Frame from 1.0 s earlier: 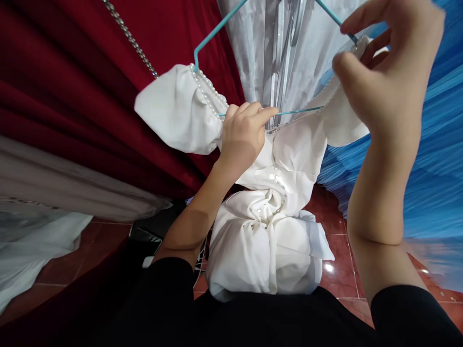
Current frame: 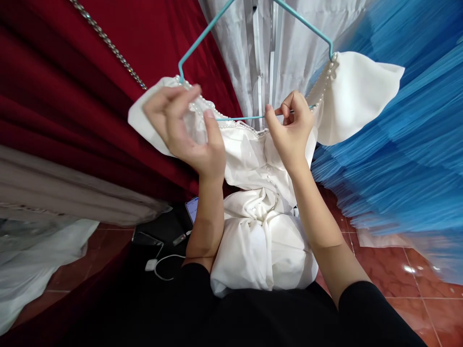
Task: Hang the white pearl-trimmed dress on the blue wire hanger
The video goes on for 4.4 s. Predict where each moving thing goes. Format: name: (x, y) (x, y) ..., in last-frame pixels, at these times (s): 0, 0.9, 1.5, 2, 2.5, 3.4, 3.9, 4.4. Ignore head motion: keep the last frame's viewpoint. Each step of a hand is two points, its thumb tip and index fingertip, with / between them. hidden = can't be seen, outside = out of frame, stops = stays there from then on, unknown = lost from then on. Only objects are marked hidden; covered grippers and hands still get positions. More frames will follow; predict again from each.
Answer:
white pearl-trimmed dress: (262, 181) (257, 182) (261, 182) (265, 181) (269, 180) (268, 183) (266, 179) (255, 188)
left hand: (215, 111)/(201, 83) (211, 134)/(205, 131) (256, 127)/(261, 114) (245, 123)/(249, 114) (244, 119)/(254, 114) (244, 127)/(258, 112) (196, 139)/(191, 137) (131, 111)/(119, 101)
right hand: (271, 102)/(280, 118) (277, 108)/(282, 100) (283, 104)/(289, 98) (340, 67)/(328, 54) (364, 100)/(363, 92) (281, 112)/(287, 116) (284, 111)/(289, 114) (287, 114)/(290, 114)

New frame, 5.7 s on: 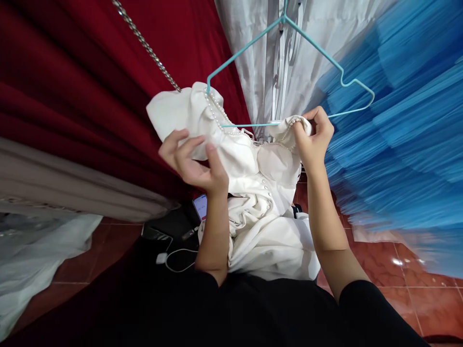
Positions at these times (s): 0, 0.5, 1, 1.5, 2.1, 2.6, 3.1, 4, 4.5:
white pearl-trimmed dress: (259, 188) (275, 188) (272, 191) (270, 193) (279, 182) (281, 183) (282, 186) (272, 180) (275, 184)
blue wire hanger: (269, 124) (274, 127) (271, 128) (274, 123) (279, 126) (281, 125) (284, 123) (276, 126) (275, 128)
right hand: (297, 121)/(303, 127) (301, 125)/(305, 130) (299, 125)/(303, 129) (296, 124)/(298, 127) (382, 122)/(394, 116) (376, 97)/(373, 96) (299, 129)/(300, 136) (334, 119)/(306, 136) (342, 117)/(311, 135)

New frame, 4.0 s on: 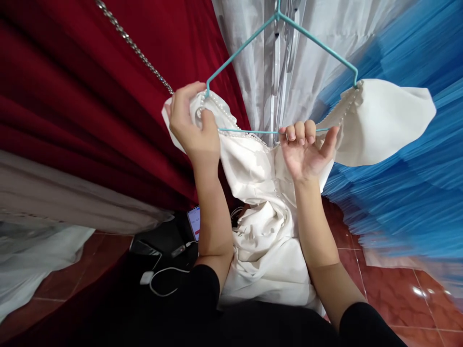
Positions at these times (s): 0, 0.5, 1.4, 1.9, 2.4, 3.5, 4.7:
white pearl-trimmed dress: (266, 193) (271, 198) (272, 195) (275, 193) (276, 192) (275, 199) (268, 196)
left hand: (211, 101)/(199, 83) (174, 140)/(165, 131) (249, 147)/(241, 140) (245, 131)/(247, 127) (242, 134)/(245, 130) (255, 140)/(247, 133) (175, 115)/(180, 103)
right hand: (336, 124)/(305, 144) (345, 122)/(310, 142) (330, 122)/(307, 140) (319, 136)/(309, 143) (332, 101)/(340, 75) (317, 129)/(304, 129) (310, 131)/(303, 129)

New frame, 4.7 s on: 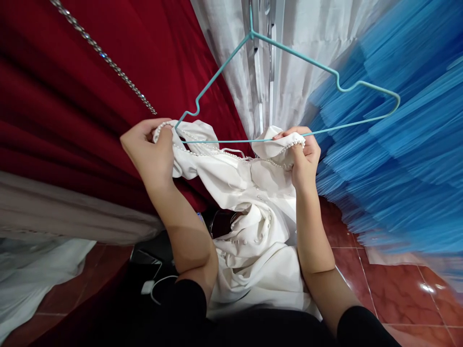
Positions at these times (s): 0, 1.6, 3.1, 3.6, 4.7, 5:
white pearl-trimmed dress: (259, 200) (259, 202) (273, 199) (269, 196) (262, 201) (260, 204)
left hand: (167, 127)/(171, 116) (188, 134)/(179, 117) (222, 129)/(233, 147) (220, 131)/(232, 146) (226, 131)/(236, 145) (219, 139)/(242, 149)
right hand: (293, 137)/(287, 135) (294, 136)/(287, 136) (396, 93)/(398, 102) (346, 118)/(352, 117) (311, 125)/(285, 134) (313, 134)/(294, 139)

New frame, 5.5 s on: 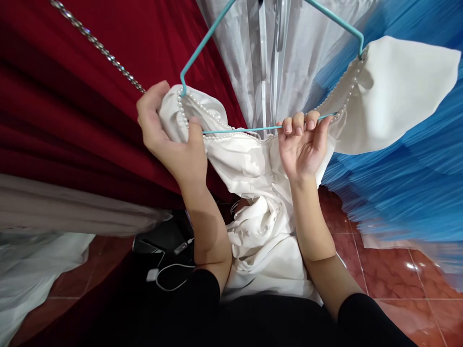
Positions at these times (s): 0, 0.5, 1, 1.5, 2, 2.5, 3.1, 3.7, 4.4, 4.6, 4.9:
blue wire hanger: (266, 128) (262, 129) (259, 128) (259, 129) (256, 132) (254, 129) (254, 131) (256, 128) (260, 128) stops
left hand: (196, 119)/(172, 86) (145, 131)/(134, 122) (218, 128)/(225, 127) (215, 126)/(219, 123) (211, 124)/(216, 121) (209, 122)/(213, 119) (220, 122)/(225, 120) unknown
right hand: (332, 119)/(294, 124) (328, 118)/(296, 132) (320, 115)/(294, 123) (308, 121)/(336, 89) (368, 80)/(361, 59) (391, 79)/(385, 78) (315, 123)/(293, 131) (330, 107)/(307, 121) (330, 105)/(303, 121) (329, 108)/(303, 122) (327, 110)/(303, 124)

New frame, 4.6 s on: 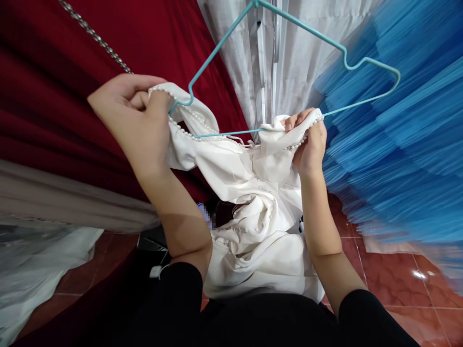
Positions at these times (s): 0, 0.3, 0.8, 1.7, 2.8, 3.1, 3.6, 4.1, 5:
white pearl-trimmed dress: (260, 193) (263, 193) (261, 192) (268, 191) (268, 187) (264, 188) (260, 188) (259, 190) (261, 186)
left hand: (162, 96)/(166, 83) (177, 95)/(175, 78) (184, 100)/(191, 94) (228, 119)/(235, 122) (217, 116)/(221, 123) (218, 116)/(222, 122) (227, 122)/(229, 126) (178, 136)/(181, 124) (155, 126)/(146, 113)
right hand: (319, 111)/(298, 124) (317, 113)/(299, 126) (314, 113)/(296, 123) (306, 119)/(293, 127) (329, 84)/(327, 71) (267, 155)/(268, 153) (314, 114)/(294, 144) (314, 111)/(292, 134) (317, 111)/(293, 134)

